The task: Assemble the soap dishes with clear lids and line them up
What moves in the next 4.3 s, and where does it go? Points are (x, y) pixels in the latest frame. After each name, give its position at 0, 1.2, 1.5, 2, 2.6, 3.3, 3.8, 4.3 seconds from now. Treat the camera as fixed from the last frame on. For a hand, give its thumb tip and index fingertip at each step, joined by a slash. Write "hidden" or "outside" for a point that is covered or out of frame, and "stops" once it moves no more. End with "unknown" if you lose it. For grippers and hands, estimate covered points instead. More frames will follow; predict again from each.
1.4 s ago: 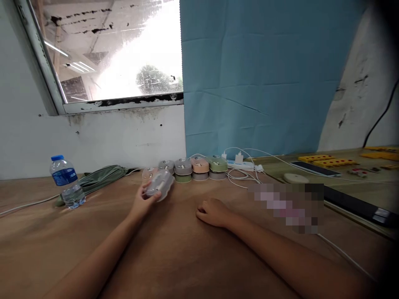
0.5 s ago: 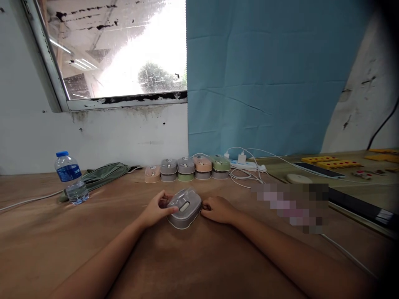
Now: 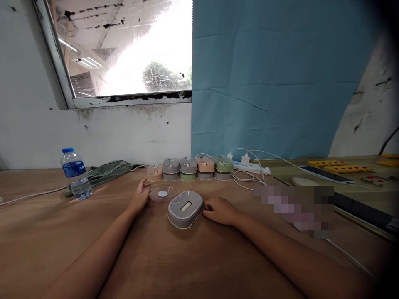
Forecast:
clear plastic lid: (162, 194) (131, 181) (135, 178) (136, 176) (129, 196) stops
grey slotted soap dish body: (185, 208) (185, 208) (185, 208) (185, 208) (185, 208) (188, 207) (188, 197) (137, 158)
cream soap dish tray: (184, 226) (184, 226) (184, 226) (184, 226) (184, 226) (186, 218) (188, 211) (187, 209)
left hand: (151, 187)/(152, 179) (135, 187)/(133, 188) (137, 183)/(135, 183) (138, 181)/(136, 182) (126, 207)/(127, 207) (186, 229)/(189, 211) (186, 205)/(186, 210) (141, 166)/(137, 165)
right hand: (205, 211)/(209, 215) (205, 211)/(209, 215) (205, 211)/(209, 215) (205, 211)/(209, 216) (204, 211)/(209, 215) (205, 211)/(210, 216) (205, 201)/(201, 201) (205, 209)/(201, 209)

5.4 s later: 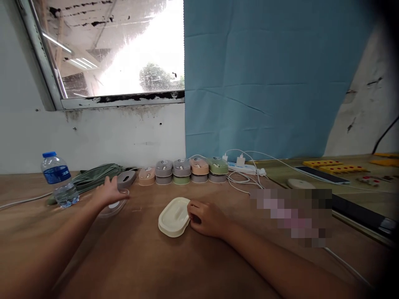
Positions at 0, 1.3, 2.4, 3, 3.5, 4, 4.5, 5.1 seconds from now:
cream soap dish tray: (175, 216) (175, 216) (196, 182) (166, 193) (143, 187) (143, 179) stops
clear plastic lid: (147, 173) (147, 173) (188, 213) (188, 214) (187, 214) (187, 214) (187, 212) (180, 209)
pink slotted soap dish body: (147, 177) (147, 177) (187, 222) (187, 223) (187, 222) (187, 221) (187, 220) (183, 218)
right hand: (195, 219)/(192, 220) (196, 219)/(194, 220) (203, 193)/(204, 188) (198, 203)/(189, 192) (196, 208)/(191, 210) (195, 207)/(192, 210) (195, 205)/(193, 196) (190, 214)/(190, 191)

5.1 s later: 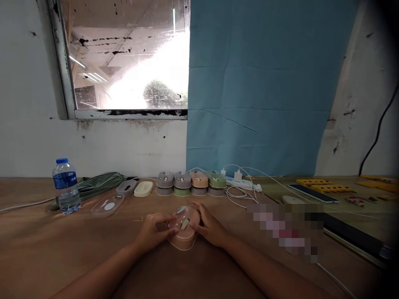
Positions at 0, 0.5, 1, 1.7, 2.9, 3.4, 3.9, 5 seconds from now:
clear plastic lid: (183, 218) (161, 210) (162, 206) (112, 201) (112, 203) stops
pink slotted soap dish body: (185, 228) (183, 227) (183, 227) (183, 228) (183, 227) (183, 228) (183, 227) (181, 214)
left hand: (176, 230)/(177, 218) (147, 208)/(153, 209) (154, 214)/(156, 216) (110, 209)/(112, 209) (111, 211)/(113, 206) (112, 210)/(115, 207) (114, 207)/(116, 201) (179, 225)/(183, 221)
right hand: (191, 225)/(192, 203) (191, 229)/(190, 206) (191, 228)/(190, 207) (191, 227)/(190, 208) (191, 227)/(189, 209) (191, 227)/(189, 209) (191, 227)/(189, 209) (194, 213)/(196, 206)

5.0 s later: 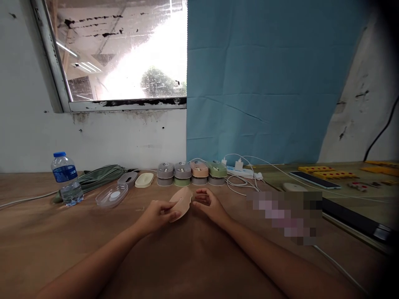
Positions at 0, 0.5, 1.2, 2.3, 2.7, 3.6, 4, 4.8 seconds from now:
pink slotted soap dish body: (180, 203) (181, 206) (173, 202) (133, 165) (129, 174) stops
cream soap dish tray: hidden (185, 215) (185, 208) (184, 205) stops
left hand: (179, 214)/(183, 209) (181, 219)/(185, 209) (173, 208)/(175, 200) (134, 176)/(137, 171) (127, 180)/(130, 176) (128, 179)/(130, 180) unknown
right hand: (194, 202)/(196, 195) (190, 208)/(191, 216) (193, 207)/(196, 212) (190, 206)/(190, 207) stops

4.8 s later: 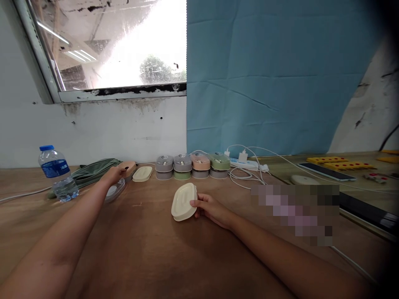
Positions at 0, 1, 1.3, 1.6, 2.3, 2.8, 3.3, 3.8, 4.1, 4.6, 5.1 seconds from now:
cream soap dish tray: (184, 202) (146, 169) (144, 163) (146, 170) (139, 171) stops
clear plastic lid: (164, 159) (164, 159) (164, 159) (164, 159) (166, 159) (156, 168) (179, 206) (175, 206) (173, 202) (172, 203) (163, 191)
grey slotted soap dish body: (164, 164) (164, 164) (164, 164) (164, 164) (166, 163) (157, 173) (180, 213) (178, 213) (177, 210) stops
left hand: (124, 174)/(128, 172) (148, 186)/(146, 185) (144, 171)/(144, 171) (144, 176)/(143, 176) (169, 169)/(163, 157) (156, 179)/(151, 168) (176, 229)/(177, 204) (176, 228)/(174, 205) (175, 224)/(171, 203) (172, 223)/(167, 200) (162, 199)/(159, 197)
right hand: (189, 202)/(190, 203) (189, 204)/(193, 207) (190, 208)/(196, 209) (192, 209)/(197, 210) (194, 208)/(196, 209) (195, 199)/(198, 201) (199, 195)/(199, 194) (196, 200)/(192, 191) (192, 198)/(189, 192) (191, 200)/(189, 192) (192, 207)/(191, 187)

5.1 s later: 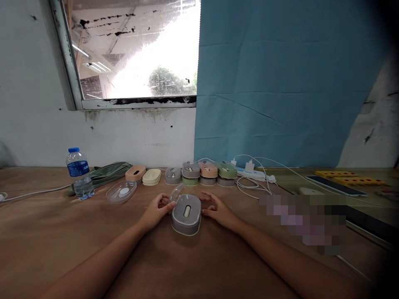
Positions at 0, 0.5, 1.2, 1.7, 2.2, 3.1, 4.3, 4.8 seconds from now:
clear plastic lid: (176, 194) (164, 194) (163, 192) (118, 188) (122, 191) stops
grey slotted soap dish body: (186, 213) (186, 213) (186, 213) (186, 213) (186, 213) (186, 213) (168, 171) (137, 167)
cream soap dish tray: (186, 233) (186, 233) (186, 233) (186, 233) (186, 233) (186, 233) (189, 214) (189, 214)
left hand: (174, 202)/(171, 200) (157, 203)/(161, 195) (164, 204)/(167, 204) (113, 189)/(112, 188) (115, 198)/(118, 192) (125, 197)/(125, 182) (167, 184)/(167, 174) (140, 170)/(137, 167)
right hand: (202, 212)/(200, 193) (204, 215)/(195, 205) (203, 213)/(198, 202) (203, 213)/(197, 202) (203, 214)/(197, 202) (203, 213)/(197, 202) (207, 222)/(194, 223) (206, 222)/(195, 221)

